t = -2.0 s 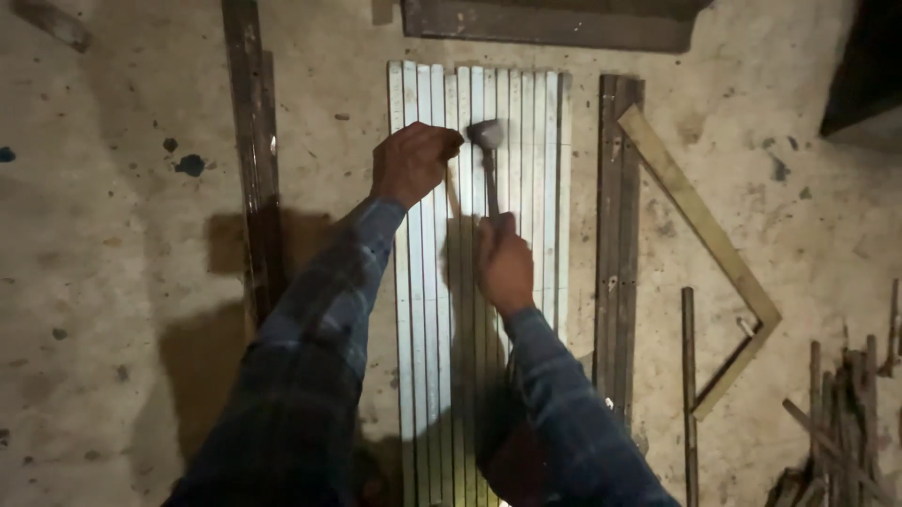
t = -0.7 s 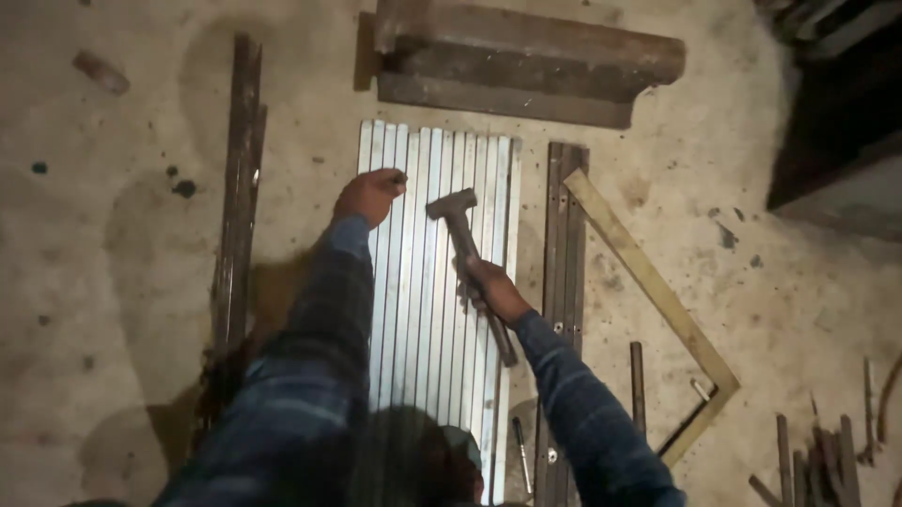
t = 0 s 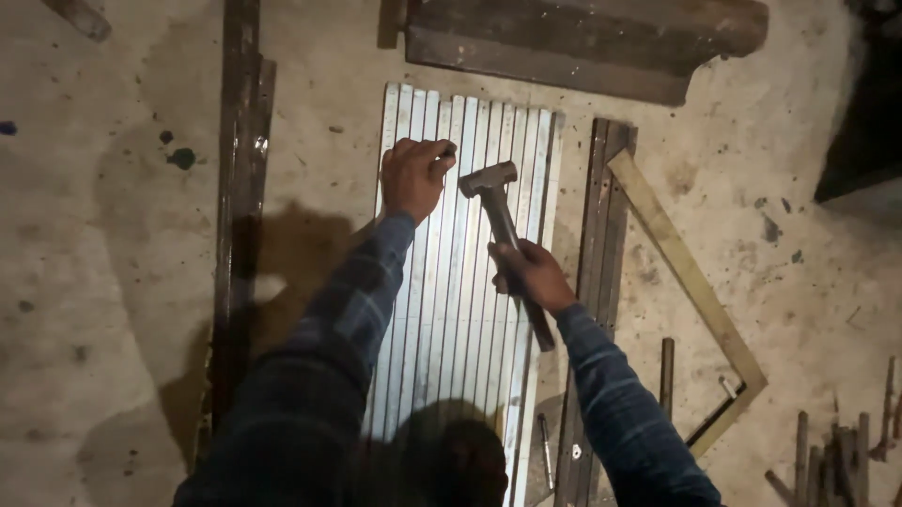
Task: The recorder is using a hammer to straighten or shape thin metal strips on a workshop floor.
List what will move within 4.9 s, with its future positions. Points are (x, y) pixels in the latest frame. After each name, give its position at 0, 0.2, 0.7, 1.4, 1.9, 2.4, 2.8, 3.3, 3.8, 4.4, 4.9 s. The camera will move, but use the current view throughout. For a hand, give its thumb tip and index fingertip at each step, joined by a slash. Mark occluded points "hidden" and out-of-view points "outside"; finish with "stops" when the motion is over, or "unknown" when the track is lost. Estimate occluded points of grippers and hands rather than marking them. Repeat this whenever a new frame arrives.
metal hammer: (503, 237) (505, 237) (503, 240) (502, 239) (543, 215) (516, 284) (513, 274) (514, 274) (514, 274) (515, 276) (610, 207)
small metal punch: (445, 152) (445, 153) (444, 154) (449, 157) (447, 165) (448, 158) (461, 161) (461, 160) (461, 159) (462, 162) (465, 169)
left hand: (452, 160)/(449, 150) (450, 160)/(446, 150) (450, 162)/(445, 151) (448, 166)/(450, 160) (447, 172)/(448, 167) (454, 167)/(452, 155) (466, 172)/(464, 158) (468, 169)/(464, 157) (467, 168)/(462, 157) (465, 172)/(464, 158) (460, 179)/(464, 173)
right hand: (503, 245)/(497, 255) (503, 246)/(496, 254) (502, 250)/(496, 254) (509, 242)/(484, 257) (509, 246)/(518, 245) (512, 289)/(514, 291) (508, 285)/(504, 290) (508, 284)/(505, 289) (507, 286)/(502, 291) (507, 286)/(504, 288) (570, 247)/(573, 240)

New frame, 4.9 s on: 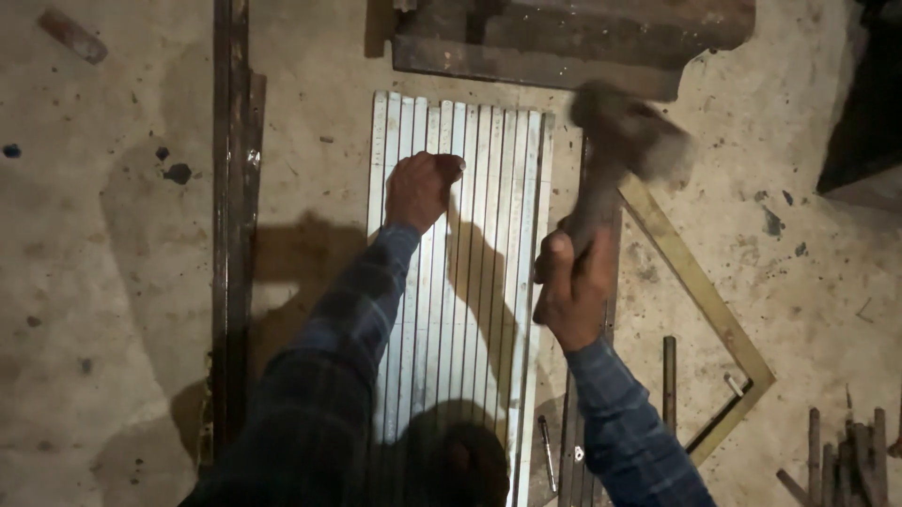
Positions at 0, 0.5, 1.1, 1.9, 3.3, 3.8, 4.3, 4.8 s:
metal hammer: (599, 197) (513, 258) (511, 275) (513, 273) (518, 263) (516, 236) (517, 296) (517, 293)
small metal punch: (458, 166) (445, 145) (471, 162) (471, 158) (476, 167) (475, 180) (483, 167) (488, 167)
left hand: (453, 176)/(458, 170) (452, 157)/(449, 146) (476, 171)/(475, 165) (474, 167)/(473, 160) (472, 173)/(477, 167) (473, 182)/(479, 169) (490, 176)/(489, 168) (490, 175)/(487, 173)
right hand: (560, 239)/(564, 232) (502, 274)/(507, 275) (502, 285)/(499, 290) (503, 285)/(499, 286) (510, 280)/(508, 290) (512, 257)/(526, 253) (513, 309)/(513, 310) (510, 307)/(509, 314)

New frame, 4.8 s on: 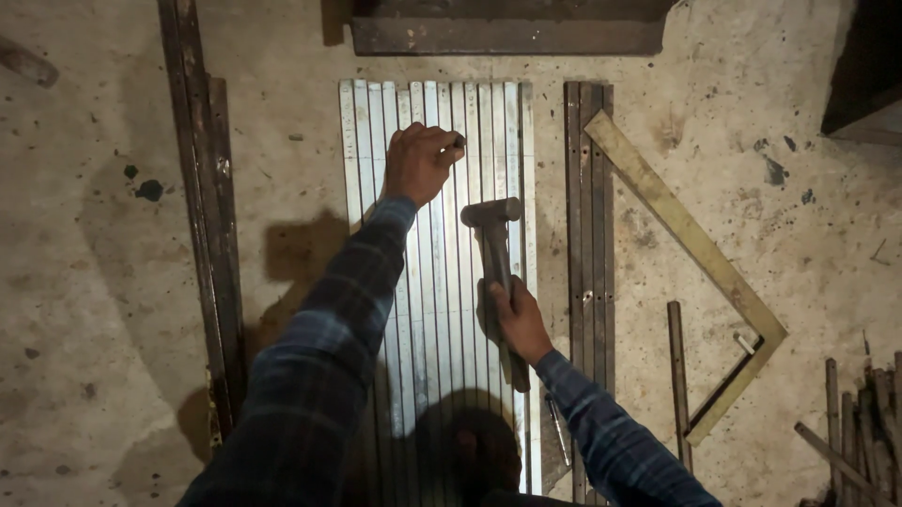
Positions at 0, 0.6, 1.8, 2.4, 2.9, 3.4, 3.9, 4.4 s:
metal hammer: (502, 270) (500, 271) (502, 271) (506, 273) (506, 271) (524, 233) (511, 242) (501, 278)
small metal punch: (455, 144) (456, 144) (461, 137) (465, 141) (465, 140) (473, 152) (464, 147) (475, 145)
left hand: (458, 152)/(455, 149) (456, 153)/(454, 153) (468, 145)/(463, 139) (471, 148)/(467, 145) (473, 148)/(467, 141) (473, 160)/(471, 155) (467, 150)/(464, 146) (486, 152)/(485, 142)
right hand: (495, 285)/(497, 293) (494, 287)/(498, 287) (496, 285)/(498, 288) (498, 285)/(499, 291) (497, 285)/(499, 294) (516, 256)/(512, 270) (506, 260)/(503, 277) (497, 289)/(497, 292)

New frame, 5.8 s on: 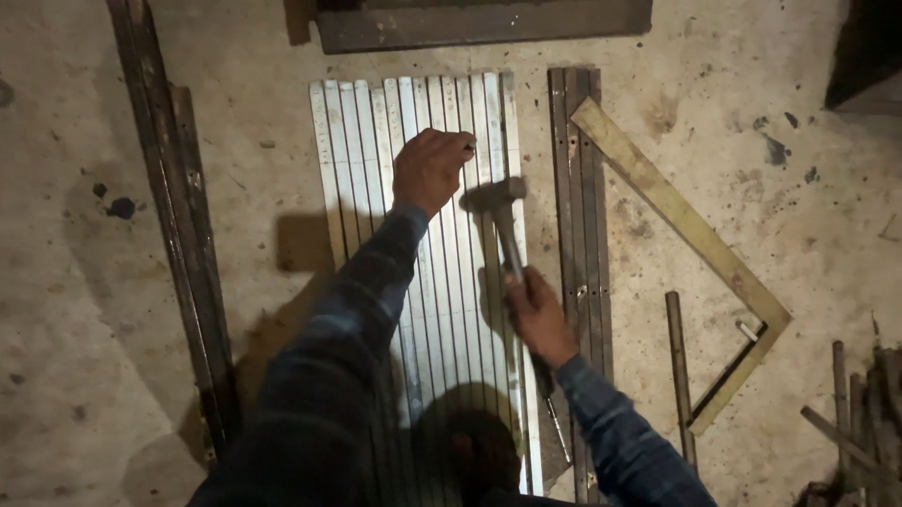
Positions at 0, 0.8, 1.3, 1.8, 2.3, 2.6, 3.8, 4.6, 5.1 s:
metal hammer: (512, 256) (514, 278) (512, 268) (511, 267) (535, 247) (543, 199) (519, 280) (562, 224) (560, 255)
small metal punch: (468, 146) (465, 129) (476, 138) (478, 139) (486, 145) (484, 148) (479, 135) stops
left hand: (468, 151)/(470, 143) (475, 140)/(473, 129) (482, 145)/(481, 136) (485, 146)/(482, 133) (483, 151)/(485, 147) (482, 155)/(485, 150) (487, 144)/(484, 133) stops
right hand: (509, 275)/(507, 281) (508, 292)/(515, 302) (505, 285)/(514, 295) (506, 285)/(513, 291) (531, 268)/(525, 276) (544, 236)/(557, 223) (512, 295)/(508, 297) (555, 249)/(549, 257) (553, 269)/(547, 280)

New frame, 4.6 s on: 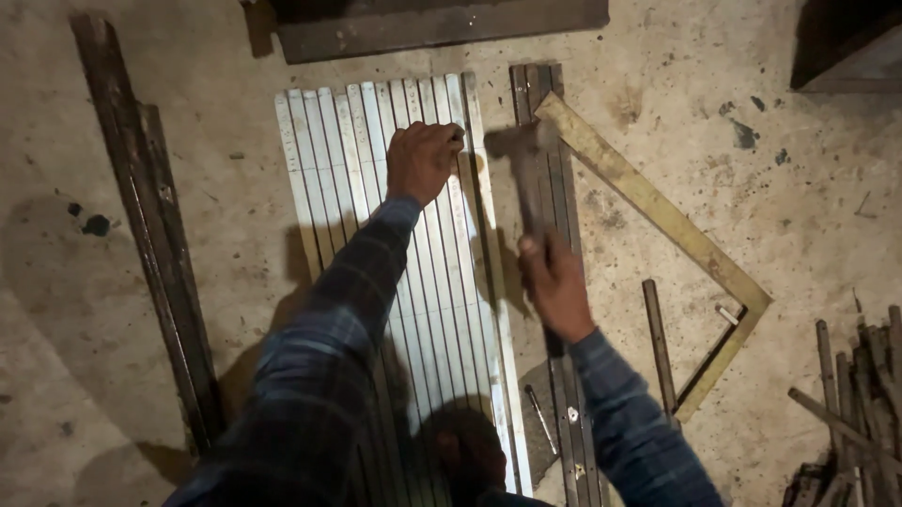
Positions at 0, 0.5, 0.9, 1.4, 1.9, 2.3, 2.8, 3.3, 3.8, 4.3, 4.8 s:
metal hammer: (533, 218) (535, 250) (524, 254) (550, 177) (527, 230) (501, 281) (500, 279) (501, 279) (502, 277) (664, 169) (504, 273)
small metal punch: (455, 137) (453, 138) (454, 138) (464, 139) (450, 133) (455, 132) (469, 131) (472, 130) (475, 130) (483, 134) (445, 137)
left hand: (456, 146)/(455, 138) (459, 144)/(457, 134) (458, 143)/(456, 133) (448, 151)/(456, 140) (454, 137)/(452, 128) (464, 140)/(460, 124) (477, 139)/(476, 130) (479, 137)/(477, 133) (478, 139)/(477, 136) (478, 140)/(484, 130) (457, 142)/(451, 133)
right hand: (526, 243)/(523, 252) (528, 264)/(525, 275) (518, 269)/(514, 284) (537, 219)/(544, 224) (518, 246)/(521, 262) (495, 295)/(494, 303) (493, 293)/(488, 296) (495, 294)/(492, 296) (495, 290)/(490, 294) (587, 213)/(590, 205) (492, 290)/(489, 291)

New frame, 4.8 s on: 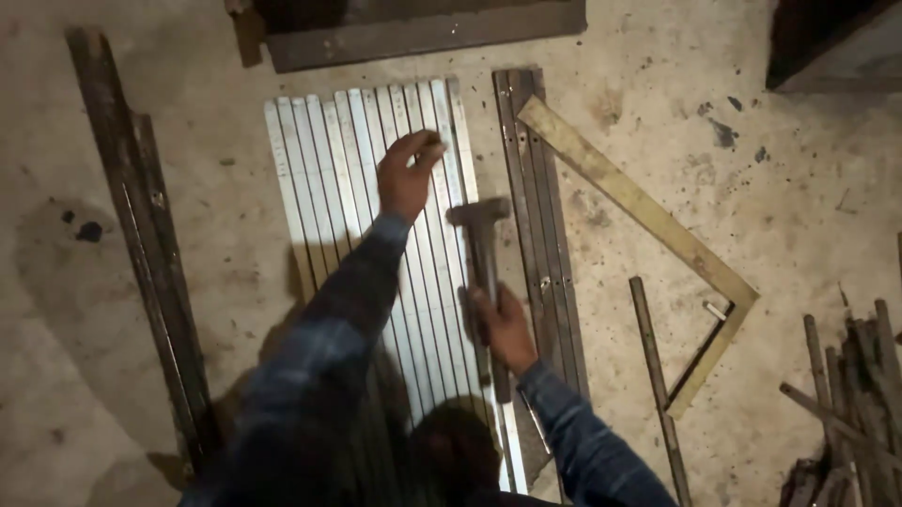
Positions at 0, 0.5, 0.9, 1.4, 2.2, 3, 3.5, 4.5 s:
metal hammer: (488, 276) (447, 276) (427, 267) (418, 255) (362, 194) (300, 146) (341, 177) (342, 146)
small metal punch: (430, 144) (370, 240) (231, 142) (217, 124) (221, 117) (226, 114) (241, 116) (236, 116)
left hand: (441, 148)/(436, 140) (379, 242)/(375, 232) (237, 139)/(229, 133) (217, 122)/(211, 114) (224, 119)/(217, 110) (224, 115)/(215, 104) (242, 122)/(243, 114) (238, 118)/(235, 109)
right hand: (476, 293)/(473, 294) (431, 297)/(437, 282) (417, 292)/(438, 283) (408, 259)/(407, 264) (354, 206)/(369, 220) (313, 182)/(334, 176) (332, 194)/(355, 205) (333, 169)/(352, 181)

